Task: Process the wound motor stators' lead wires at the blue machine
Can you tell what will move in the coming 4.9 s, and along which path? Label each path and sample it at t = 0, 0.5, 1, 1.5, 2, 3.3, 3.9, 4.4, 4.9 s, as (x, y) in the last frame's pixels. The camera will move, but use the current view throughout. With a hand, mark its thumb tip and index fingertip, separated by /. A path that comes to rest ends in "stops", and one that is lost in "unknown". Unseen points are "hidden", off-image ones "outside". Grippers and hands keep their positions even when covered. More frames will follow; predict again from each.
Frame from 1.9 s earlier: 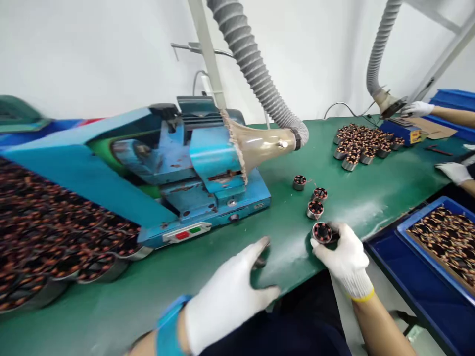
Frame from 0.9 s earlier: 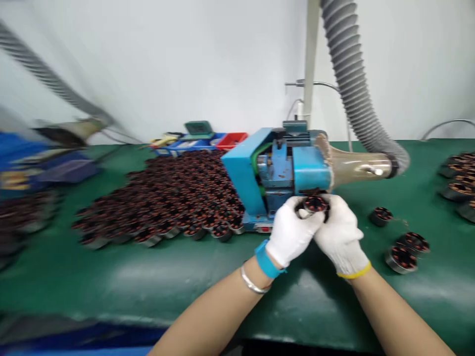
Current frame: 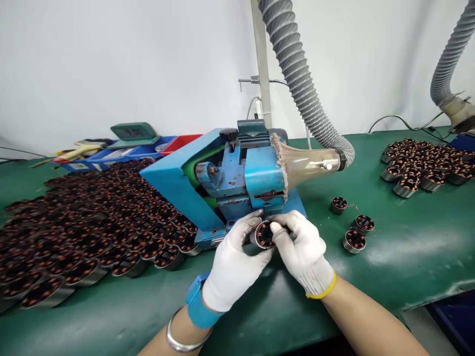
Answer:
copper-wound motor stator: (264, 235) (257, 234) (269, 213) (271, 208) (270, 212) (261, 214) (264, 211) (242, 233) (231, 234)
left hand: (272, 243)/(261, 218) (274, 236)/(253, 218) (285, 225)/(265, 203) (283, 218)/(269, 203) (282, 225)/(266, 208) (277, 216)/(266, 203) (279, 213)/(269, 202) (235, 229)/(251, 222) (220, 228)/(248, 229)
right hand: (275, 225)/(267, 223) (255, 245)/(262, 221) (268, 225)/(271, 201) (273, 214)/(270, 199) (272, 222)/(272, 204) (268, 208)/(265, 202) (273, 204)/(266, 199) (284, 232)/(266, 231) (270, 243)/(255, 240)

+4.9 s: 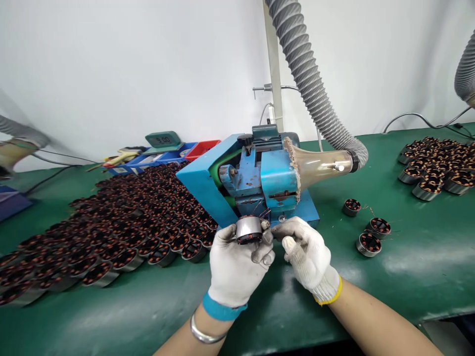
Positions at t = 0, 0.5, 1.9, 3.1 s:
copper-wound motor stator: (249, 230) (259, 235) (285, 206) (282, 210)
left hand: (239, 224)/(264, 226) (254, 233)/(266, 230) (297, 214)/(290, 204) (290, 216)/(276, 208)
right hand: (285, 239)/(271, 236) (279, 246)/(275, 234) (291, 220)/(289, 208) (274, 215)/(277, 199)

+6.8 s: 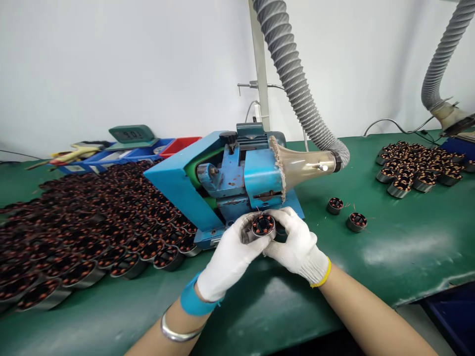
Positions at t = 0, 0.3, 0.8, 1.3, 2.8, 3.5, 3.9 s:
copper-wound motor stator: (263, 226) (256, 230) (255, 237) (257, 231) (255, 230) (267, 228) (260, 238)
left hand: (276, 232)/(267, 216) (269, 237)/(252, 220) (270, 239)/(251, 223) (271, 236)/(254, 214) (272, 236)/(255, 214) (278, 241)/(265, 216) (267, 243)/(263, 221)
right hand: (264, 245)/(262, 216) (269, 249)/(260, 218) (279, 218)/(283, 234) (263, 240)/(271, 219) (258, 263)/(264, 218) (289, 216)/(282, 216) (293, 209)/(293, 222)

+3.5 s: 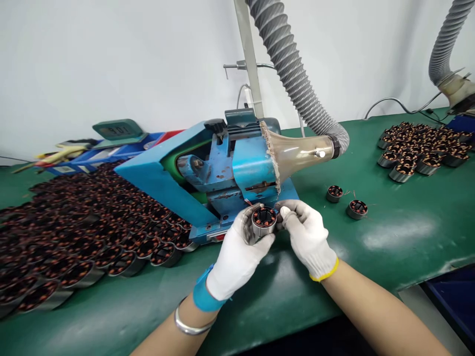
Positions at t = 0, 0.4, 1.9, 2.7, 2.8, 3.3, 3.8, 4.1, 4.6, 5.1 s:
copper-wound motor stator: (263, 221) (257, 231) (261, 204) (263, 201) (263, 202) (266, 225) (263, 215) (260, 203) (265, 202) (266, 223)
left hand: (275, 233)/(261, 208) (263, 236)/(258, 214) (280, 208)/(262, 197) (279, 207)/(263, 196) (279, 205)/(263, 194) (278, 228)/(262, 212) (278, 220)/(260, 202) (276, 208)/(259, 195) (278, 208)/(264, 194) (281, 230)/(263, 211)
right hand: (285, 208)/(278, 208) (289, 200)/(290, 213) (262, 211)/(262, 194) (267, 208)/(266, 194) (267, 207)/(266, 193) (278, 217)/(270, 217) (258, 229)/(262, 203) (257, 209)/(257, 194) (266, 205)/(264, 191) (264, 239)/(269, 211)

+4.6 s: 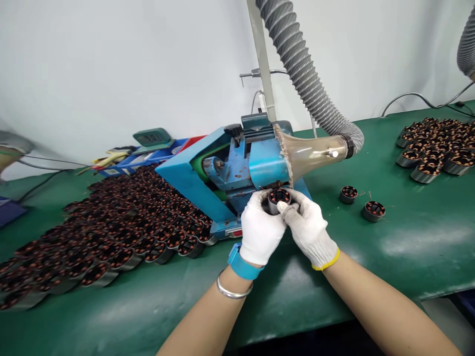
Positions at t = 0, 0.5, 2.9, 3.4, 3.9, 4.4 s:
copper-wound motor stator: (278, 200) (279, 220) hidden hidden hidden hidden
copper-wound motor stator: (373, 211) (373, 211) (344, 237) (277, 207) (274, 198) (268, 220)
left hand: (290, 206)/(276, 193) (293, 228)/(276, 209) (272, 310)/(264, 254) (285, 209)/(279, 197) (282, 200)/(277, 193) (279, 232)/(268, 202)
right hand: (279, 203)/(277, 190) (277, 235)/(282, 208) (333, 242)/(340, 223) (272, 214)/(280, 198) (271, 206)/(279, 193) (269, 241)/(274, 197)

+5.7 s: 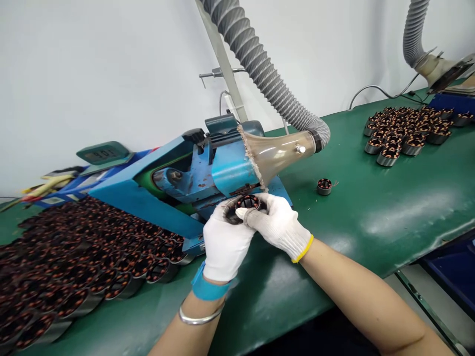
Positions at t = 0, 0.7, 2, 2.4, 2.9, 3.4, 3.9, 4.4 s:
copper-wound motor stator: (248, 206) (249, 215) (243, 234) (240, 211) (241, 205) (243, 202) (250, 228) (248, 212)
left hand: (257, 210)/(246, 197) (262, 221)/(244, 205) (258, 233)/(239, 218) (254, 218)/(237, 201) (256, 213)/(243, 196) (256, 213)/(239, 198) (261, 240)/(250, 217) (260, 221)/(244, 203)
right hand: (237, 212)/(239, 207) (239, 228)/(243, 207) (276, 187)/(278, 196) (241, 219)/(244, 203) (243, 209)/(243, 196) (242, 206)/(245, 198) (254, 211)/(253, 213) (245, 216)/(252, 201)

